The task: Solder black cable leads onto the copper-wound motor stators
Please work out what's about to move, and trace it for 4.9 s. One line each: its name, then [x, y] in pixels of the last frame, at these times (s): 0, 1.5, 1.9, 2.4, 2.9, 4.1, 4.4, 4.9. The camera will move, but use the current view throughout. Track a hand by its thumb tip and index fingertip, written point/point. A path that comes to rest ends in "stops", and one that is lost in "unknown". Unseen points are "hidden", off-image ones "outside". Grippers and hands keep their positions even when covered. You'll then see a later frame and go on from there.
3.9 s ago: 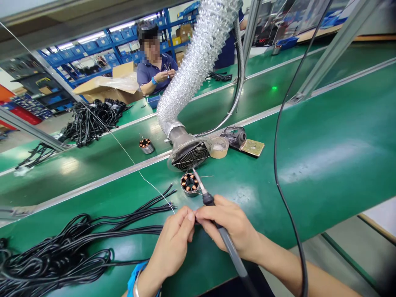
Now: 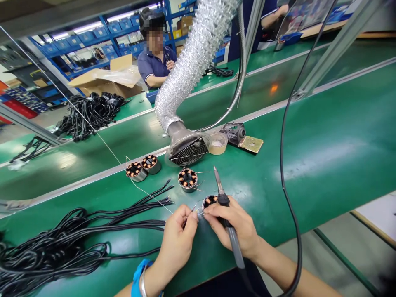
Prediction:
soldering iron: [230, 227] [277, 251] [276, 251] [270, 263] [276, 266] [280, 267] [281, 264] [285, 254]
right hand: [213, 215]/[209, 215] [249, 237]/[238, 228] [248, 237]/[237, 228] [244, 247]/[232, 236] [249, 250]/[237, 239] [250, 249]/[239, 237] [252, 247]/[241, 233] [257, 239]/[247, 226]

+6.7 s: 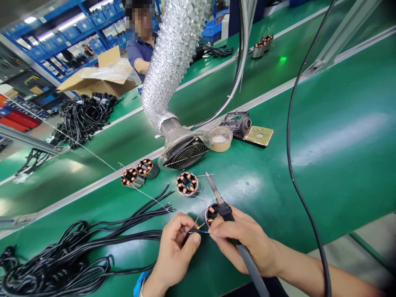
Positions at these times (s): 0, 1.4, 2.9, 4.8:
soldering iron: [236, 239] [224, 230] [233, 198] hidden
copper-wound motor stator: [213, 215] [215, 226] [230, 246] [230, 246]
copper-wound motor stator: [187, 185] [187, 185] [212, 198] hidden
black power cable: [133, 271] [133, 271] [173, 266] [173, 266]
left hand: [198, 232]/[196, 232] [190, 229]/[196, 236] [193, 200]/[193, 210] [136, 247]/[140, 243]
right hand: [220, 234]/[216, 238] [215, 239]/[200, 223] [214, 212]/[215, 190] unknown

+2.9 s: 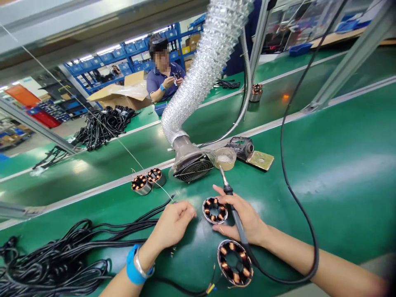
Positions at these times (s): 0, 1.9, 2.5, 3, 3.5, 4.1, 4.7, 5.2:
soldering iron: [235, 213] hidden hidden hidden [237, 214] [238, 214] [230, 217] [229, 222]
copper-wound motor stator: [215, 211] hidden hidden hidden [223, 213] stops
black power cable: hidden [118, 251] [90, 249] [112, 250] [128, 232] [140, 239] [138, 228] [141, 228]
left hand: [198, 209]/[196, 220] [138, 249]/[141, 247] [92, 245]/[99, 244] [116, 248]/[117, 248] [121, 237]/[123, 238] [199, 232]/[196, 233] [193, 206]/[197, 215] [198, 216]/[199, 226]

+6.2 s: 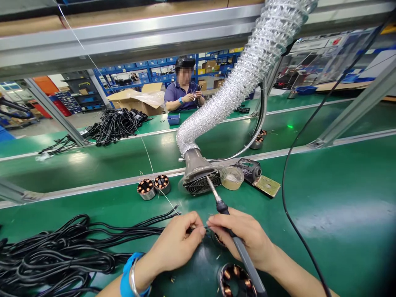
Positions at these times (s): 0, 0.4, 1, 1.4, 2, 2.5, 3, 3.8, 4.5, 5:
soldering iron: [236, 239] [252, 233] [275, 230] [273, 231] [263, 244] [264, 258] [265, 254] [234, 231] [238, 234] [235, 232]
black power cable: [136, 254] [140, 248] [144, 242] [143, 242] [140, 243] [142, 243] [142, 243] [139, 240] [138, 239] [144, 241]
left hand: [204, 229]/[200, 237] [200, 216]/[199, 222] [201, 213]/[200, 219] [202, 212]/[200, 219] [203, 213]/[202, 220] [203, 213]/[202, 220] [203, 213]/[202, 220] [212, 222]/[206, 229] [211, 219]/[205, 226] [208, 217]/[200, 224]
right hand: [217, 226]/[211, 224] [235, 222]/[226, 210] [253, 221]/[246, 216] [250, 222]/[244, 217] [244, 236]/[233, 224] [248, 247]/[235, 234] [250, 243]/[238, 229] [223, 218]/[213, 217] [226, 221]/[215, 219] [220, 224]/[215, 216]

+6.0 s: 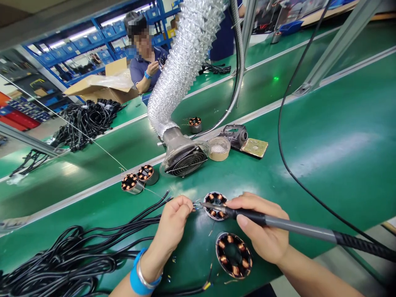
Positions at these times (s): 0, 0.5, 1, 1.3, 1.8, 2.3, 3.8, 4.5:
soldering iron: [266, 220] [264, 228] [261, 242] [266, 247] [265, 242] [269, 242] [270, 239] [230, 219]
right hand: [239, 215]/[230, 207] [241, 221]/[227, 214] [238, 233]/[221, 226] [242, 236]/[226, 228] [243, 234]/[225, 225] [244, 234]/[228, 224] [247, 231]/[231, 220] [214, 207]/[205, 208]

